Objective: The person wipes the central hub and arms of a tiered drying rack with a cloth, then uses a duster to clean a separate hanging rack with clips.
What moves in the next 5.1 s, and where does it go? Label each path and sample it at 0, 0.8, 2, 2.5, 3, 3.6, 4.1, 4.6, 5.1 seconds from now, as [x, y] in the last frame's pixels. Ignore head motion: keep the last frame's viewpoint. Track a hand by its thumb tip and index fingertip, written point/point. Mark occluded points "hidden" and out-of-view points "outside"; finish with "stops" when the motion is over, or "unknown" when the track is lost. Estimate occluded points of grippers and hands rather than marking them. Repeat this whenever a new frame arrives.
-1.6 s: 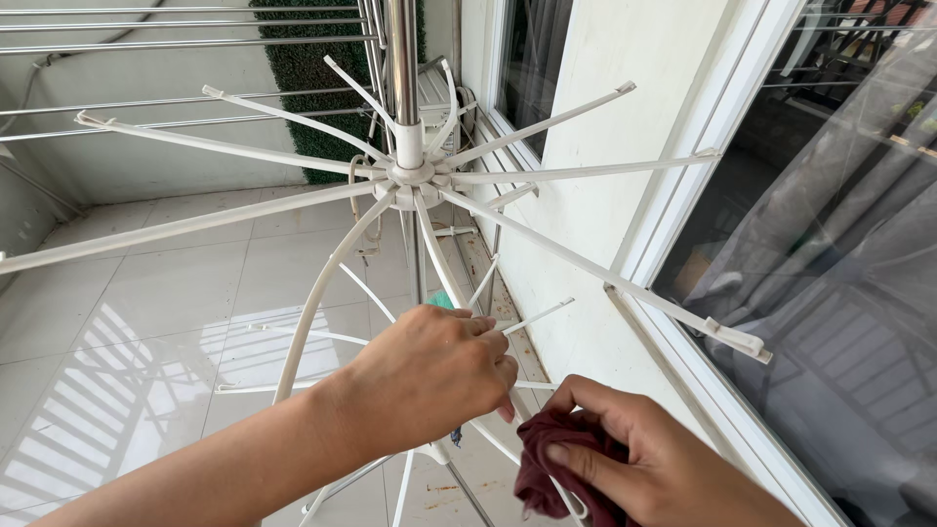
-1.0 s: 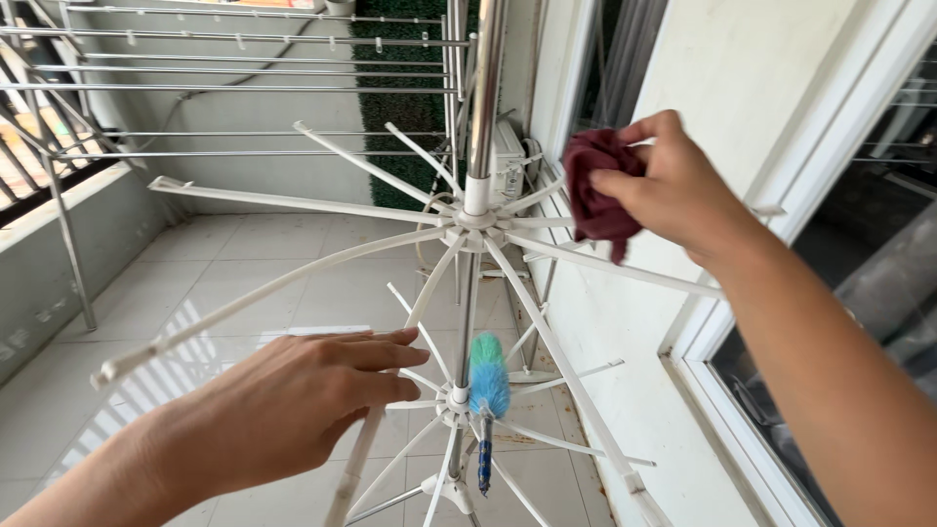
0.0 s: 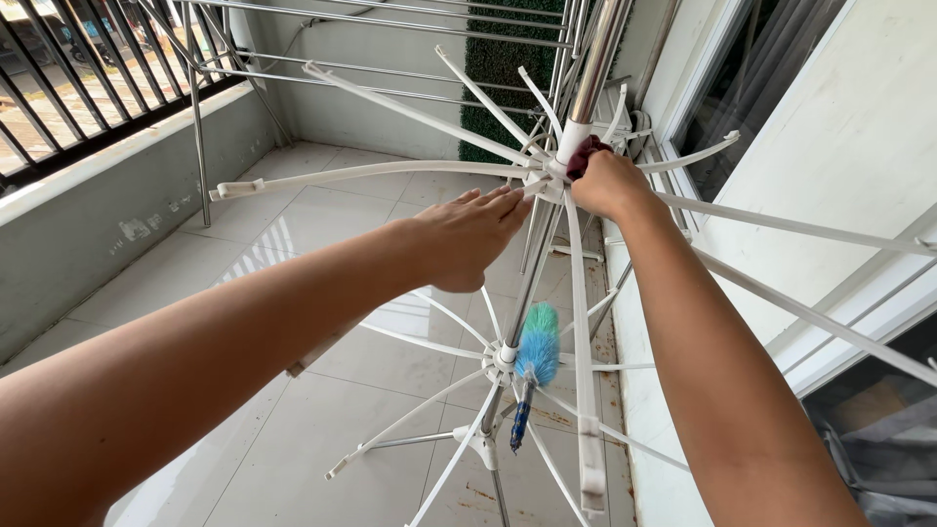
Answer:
maroon cloth: [586, 155] [585, 165] [539, 188] [515, 230] [537, 169] [524, 179] [512, 191] [527, 177] [502, 272]
white tiered drying rack with radial arms: [559, 179] [555, 183] [540, 179] [532, 169] [548, 150] [546, 158] stops
left hand: [462, 258]/[521, 200] [449, 256]/[502, 194] [457, 225]/[499, 179] [469, 223]/[501, 172] [452, 222]/[473, 173] [446, 224]/[474, 177] stops
right hand: [582, 187]/[590, 181] [582, 190]/[591, 181] [552, 212]/[546, 202] [539, 269]/[521, 247] [554, 184]/[549, 164] [547, 199]/[548, 172] [541, 201]/[543, 175] [532, 184]/[543, 191] [510, 316]/[494, 288]

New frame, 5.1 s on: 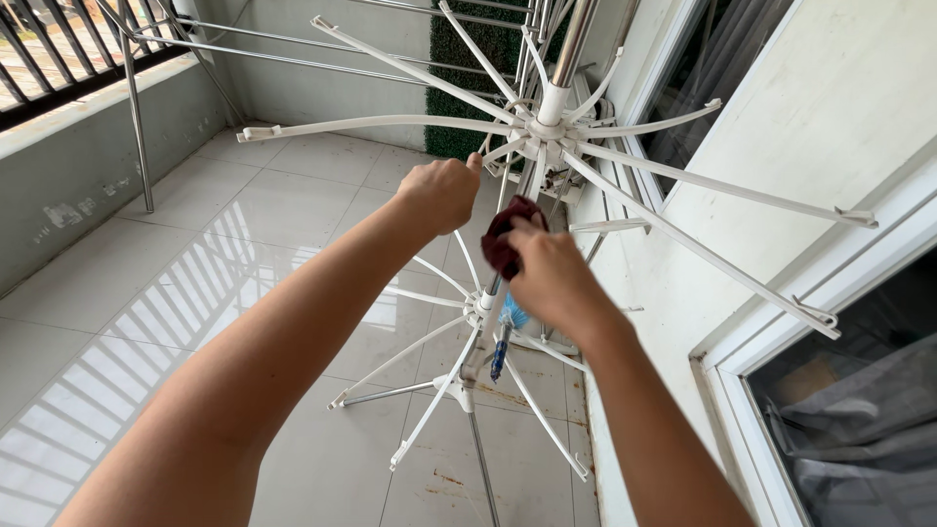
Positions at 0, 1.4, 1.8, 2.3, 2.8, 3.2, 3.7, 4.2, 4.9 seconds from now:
maroon cloth: [508, 234] [510, 363] [501, 365] [524, 353] [519, 365] [522, 357] [525, 347] [543, 313] [530, 206]
white tiered drying rack with radial arms: [545, 136] [542, 140] [540, 136] [545, 148] [545, 147] [539, 139] [531, 160] [529, 161] [541, 133]
left hand: [448, 197]/[474, 152] [508, 374]/[493, 384] [494, 367]/[485, 379] [502, 374]/[479, 399] [501, 381]/[482, 394] [506, 377]/[483, 390] [508, 376]/[479, 392] [504, 379]/[468, 402] [507, 373]/[476, 397]
right hand: [516, 274]/[500, 250] [508, 343]/[504, 326] [510, 357]/[499, 322] [533, 333]/[519, 313] [519, 345]/[514, 316] [516, 330]/[513, 304] [516, 319]/[513, 298] [546, 295]/[542, 266] [535, 195]/[529, 181]

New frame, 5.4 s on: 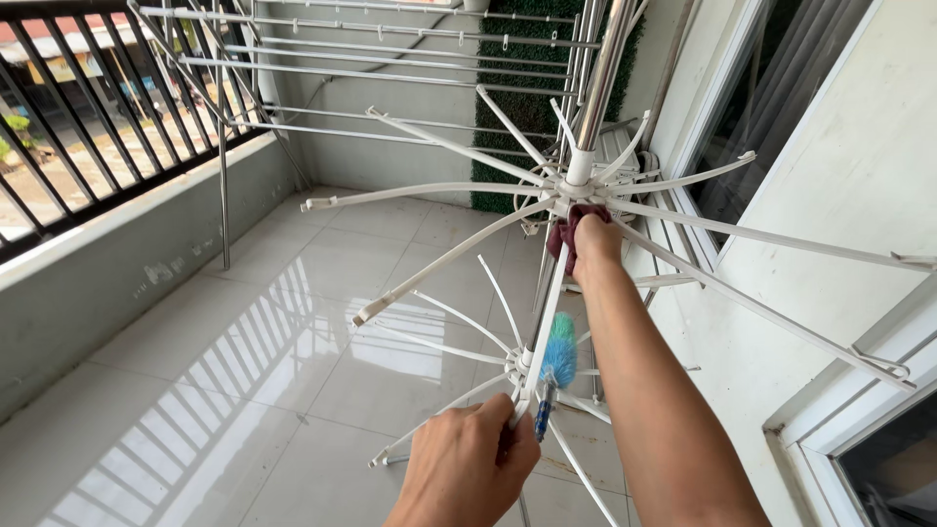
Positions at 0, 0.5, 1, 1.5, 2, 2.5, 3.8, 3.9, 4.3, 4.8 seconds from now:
maroon cloth: [571, 231] [574, 238] [574, 282] [727, 322] [562, 298] [557, 220] [535, 279] [524, 292] [512, 352] [489, 268]
left hand: [520, 423]/[501, 444] [513, 411]/[494, 442] [471, 379]/[460, 409] [349, 276]/[325, 297] [539, 328]/[501, 348] [516, 360]/[487, 388] [499, 371]/[469, 403] [501, 366]/[470, 396] [492, 348]/[476, 356] [484, 373]/[452, 394]
right hand: [581, 221]/[576, 209] [582, 224]/[577, 216] [575, 273]/[560, 258] [714, 315]/[688, 284] [578, 274]/[559, 273] [567, 205]/[575, 220] [532, 268]/[545, 281] [529, 278]/[528, 288] [518, 321]/[503, 324] [502, 287]/[491, 262]

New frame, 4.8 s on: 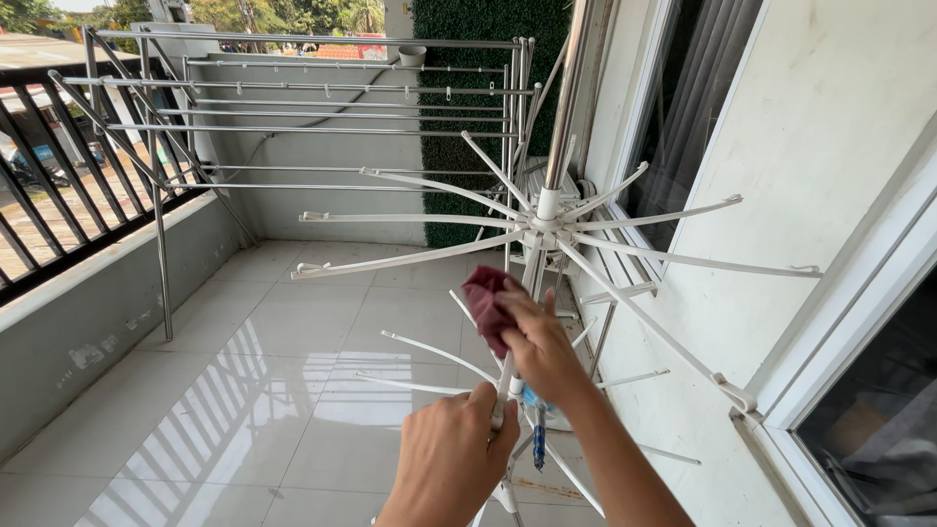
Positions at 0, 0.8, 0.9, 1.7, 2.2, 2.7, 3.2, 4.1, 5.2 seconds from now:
maroon cloth: [490, 305] [499, 374] [519, 387] [669, 409] [520, 282] [523, 269] [523, 262] [500, 374] [517, 278]
left hand: [512, 403]/[483, 428] [552, 442]/[518, 443] [573, 486]/[528, 442] [467, 349]/[451, 375] [476, 356]/[463, 385] [469, 357]/[458, 380] [489, 365]/[474, 400] [476, 355]/[464, 383] [557, 426]/[541, 396]
right hand: [506, 320]/[490, 298] [529, 375]/[510, 365] [548, 389]/[525, 376] [682, 416]/[661, 396] [535, 266]/[522, 262] [532, 255]/[533, 252] [534, 245]/[537, 247] [493, 362]/[490, 348] [530, 277]/[519, 264]

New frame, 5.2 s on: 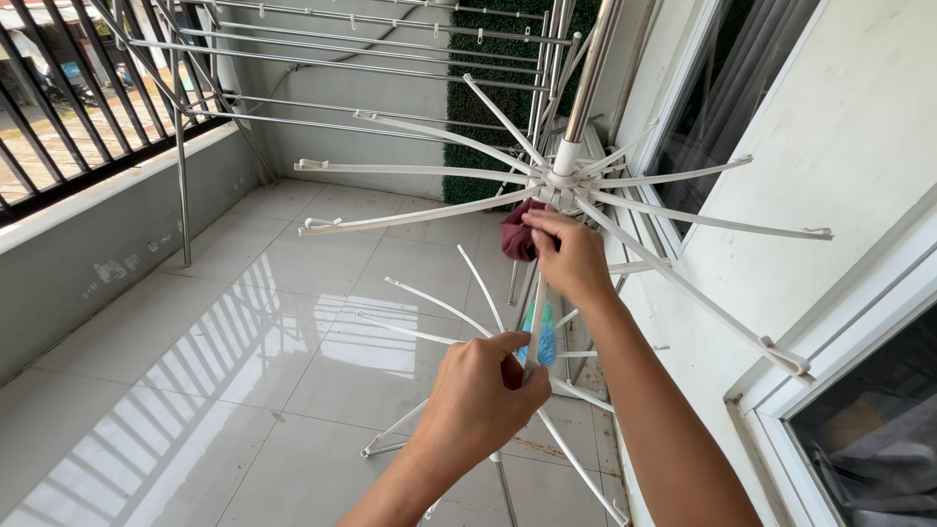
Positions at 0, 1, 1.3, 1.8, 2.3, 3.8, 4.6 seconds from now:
maroon cloth: [523, 231] [494, 302] [497, 310] [530, 208] [488, 287] [520, 273] [536, 214]
left hand: [538, 374]/[527, 345] [525, 393]/[492, 351] [534, 405]/[508, 387] [507, 380]/[485, 395] [503, 373]/[472, 396] [506, 319]/[477, 356] [525, 345]/[497, 386]
right hand: [536, 232]/[526, 216] [524, 309]/[510, 299] [527, 314]/[511, 305] [548, 191]/[534, 184] [518, 272]/[501, 266] [531, 310]/[504, 257] [550, 209]/[532, 208]

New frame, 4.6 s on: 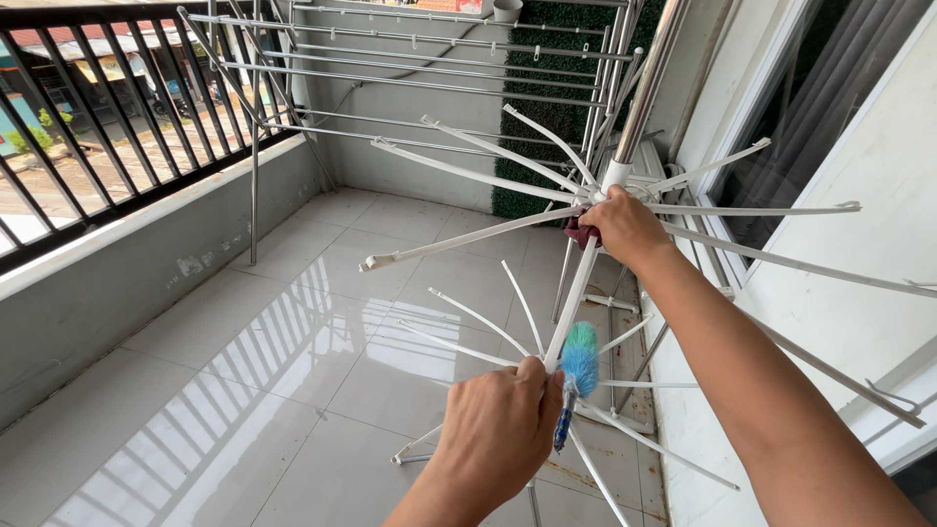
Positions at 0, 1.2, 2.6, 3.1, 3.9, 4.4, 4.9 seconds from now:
maroon cloth: [583, 230] [501, 332] [541, 296] [627, 199] [610, 212] [598, 219] [591, 234]
white tiered drying rack with radial arms: [606, 201] [611, 220] [608, 206] [609, 216] [602, 209] stops
left hand: [563, 372]/[530, 411] [504, 335]/[492, 401] [533, 339]/[508, 407] [521, 348]/[505, 343] [520, 373]/[524, 320] [525, 361]/[531, 314] [525, 368]/[529, 324]
right hand: [598, 226]/[579, 223] [507, 384]/[493, 360] [560, 304]/[533, 302] [629, 218]/[626, 178] [604, 247]/[588, 218] [611, 241]/[607, 231] [589, 271]/[566, 240]

